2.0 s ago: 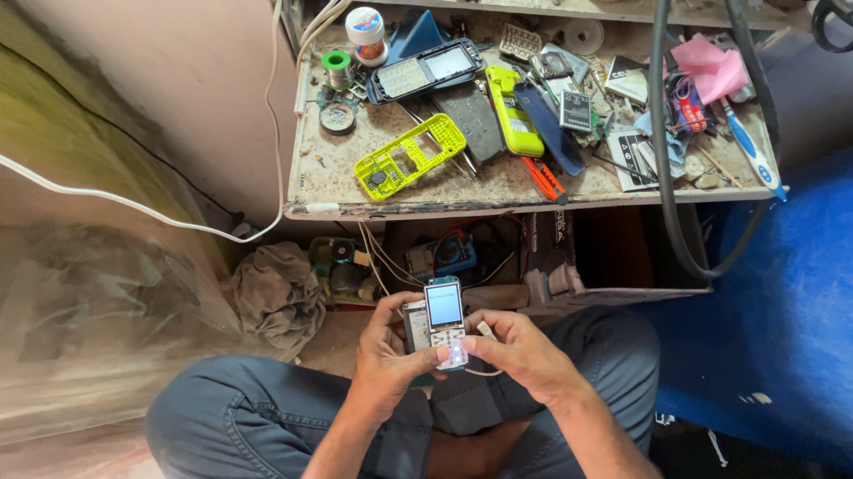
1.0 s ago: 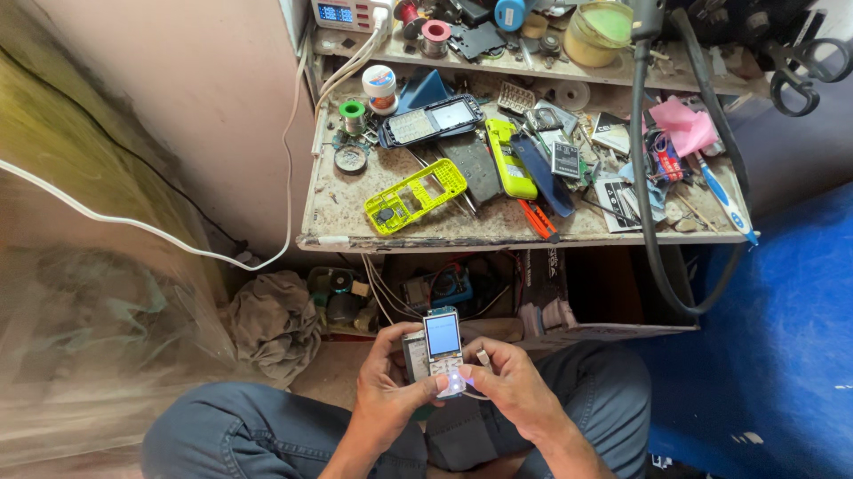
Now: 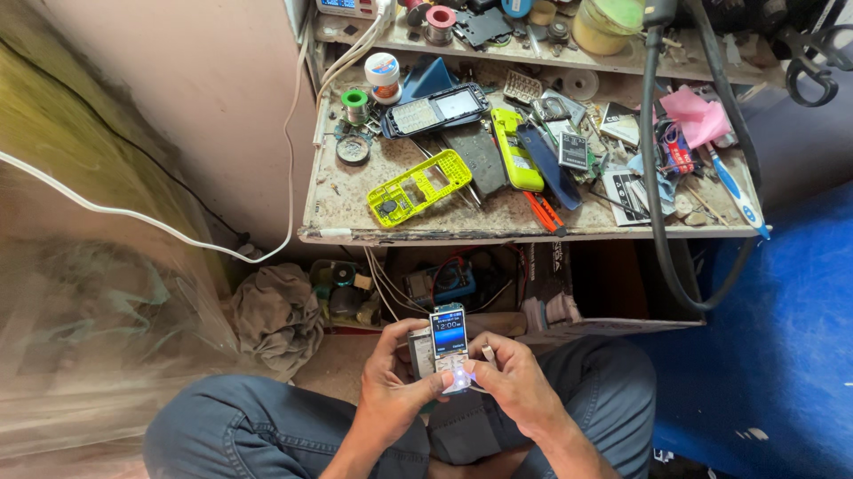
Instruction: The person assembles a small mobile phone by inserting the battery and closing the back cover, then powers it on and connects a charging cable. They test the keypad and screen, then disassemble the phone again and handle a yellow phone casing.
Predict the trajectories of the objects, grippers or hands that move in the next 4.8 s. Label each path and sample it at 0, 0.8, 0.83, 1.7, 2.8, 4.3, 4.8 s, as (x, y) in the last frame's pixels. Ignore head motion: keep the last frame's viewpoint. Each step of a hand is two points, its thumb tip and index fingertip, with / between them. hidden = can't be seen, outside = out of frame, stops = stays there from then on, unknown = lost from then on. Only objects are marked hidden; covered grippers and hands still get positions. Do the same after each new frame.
opened keypad phone with battery: (446, 350) (447, 350) (447, 350) (445, 353) (446, 352) (444, 349) (431, 341)
white charging cable: (481, 391) (482, 388) (481, 388) (482, 390) (492, 359) (492, 355) (491, 372)
left hand: (451, 377)/(428, 326) (447, 375)/(427, 323) (447, 375)/(427, 323) (448, 379)/(426, 327) (448, 376)/(428, 327) (447, 374)/(425, 324) (436, 366)/(413, 313)
right hand: (468, 365)/(465, 365) (464, 363)/(461, 365) (464, 363)/(462, 366) (467, 368)/(462, 368) (465, 364)/(466, 369) (464, 362)/(462, 365) (502, 325)/(488, 298)

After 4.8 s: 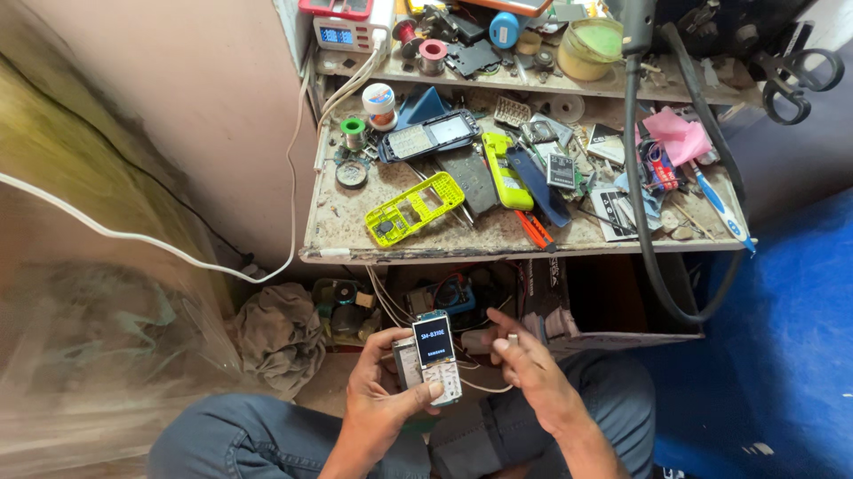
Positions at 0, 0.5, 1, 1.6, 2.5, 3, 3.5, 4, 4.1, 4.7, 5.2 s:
opened keypad phone with battery: (432, 359) (413, 280) (436, 304) (453, 316) (455, 368) (457, 396) (460, 404) (464, 404) stops
white charging cable: (493, 390) (467, 387) (483, 382) (481, 392) (498, 388) (491, 388) (496, 386) stops
left hand: (437, 384)/(414, 332) (419, 311)/(385, 251) (437, 331)/(412, 276) (455, 343)/(435, 285) (451, 394)/(444, 336) (453, 421)/(449, 362) (458, 429)/(453, 371) (462, 427)/(456, 368) stops
right hand: (503, 342)/(488, 316) (482, 351)/(470, 337) (485, 350)/(477, 340) (487, 344)/(481, 339) (503, 362)/(488, 320) (502, 384)/(476, 344) (505, 387)/(481, 355) stops

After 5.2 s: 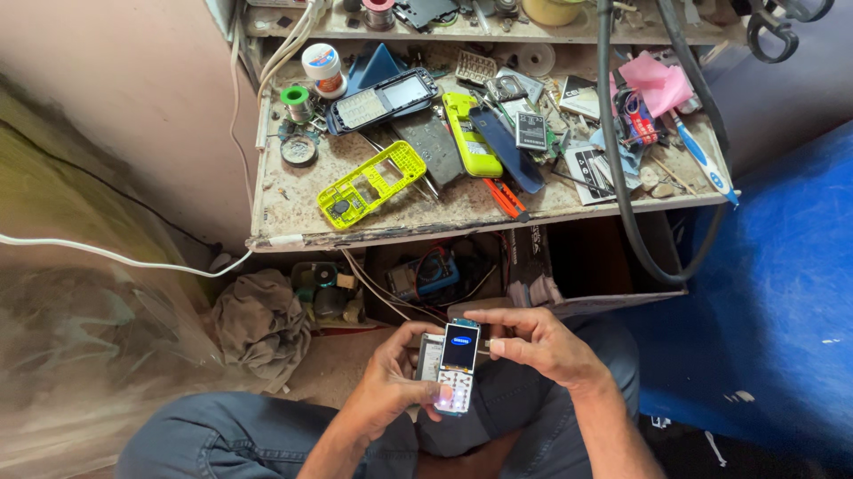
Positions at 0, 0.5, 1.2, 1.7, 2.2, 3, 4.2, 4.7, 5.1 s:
opened keypad phone with battery: (453, 369) (433, 338) stops
white charging cable: (486, 349) (472, 375) stops
left hand: (450, 392)/(443, 334) (435, 362)/(415, 310) (440, 358)/(419, 309) stops
right hand: (492, 348)/(468, 318) (458, 355)/(449, 352) (459, 349)/(456, 351) stops

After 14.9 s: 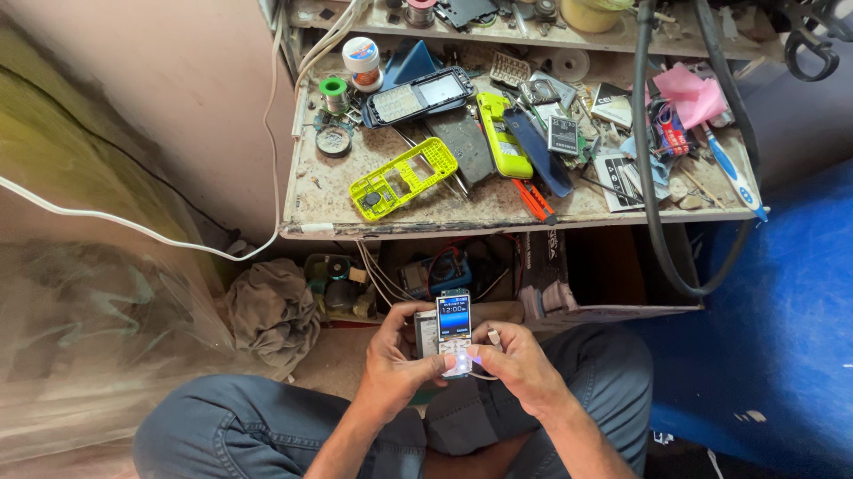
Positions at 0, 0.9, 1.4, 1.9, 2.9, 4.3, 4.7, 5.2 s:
opened keypad phone with battery: (452, 335) (451, 336) (451, 335) (450, 334) (446, 355) (452, 366) stops
white charging cable: (485, 378) (484, 378) (485, 376) (483, 375) (494, 352) (490, 340) stops
left hand: (452, 358)/(434, 309) (452, 357)/(434, 308) (452, 358)/(434, 307) (451, 356)/(432, 307) (445, 381)/(435, 324) (446, 390)/(443, 330) (447, 392)/(443, 332) (451, 393)/(447, 336)
right hand: (472, 350)/(470, 354) (471, 349)/(469, 353) (472, 349)/(470, 353) (471, 349)/(470, 354) (492, 328)/(478, 312) (502, 339)/(480, 310) (500, 346)/(477, 314) (499, 347)/(477, 317)

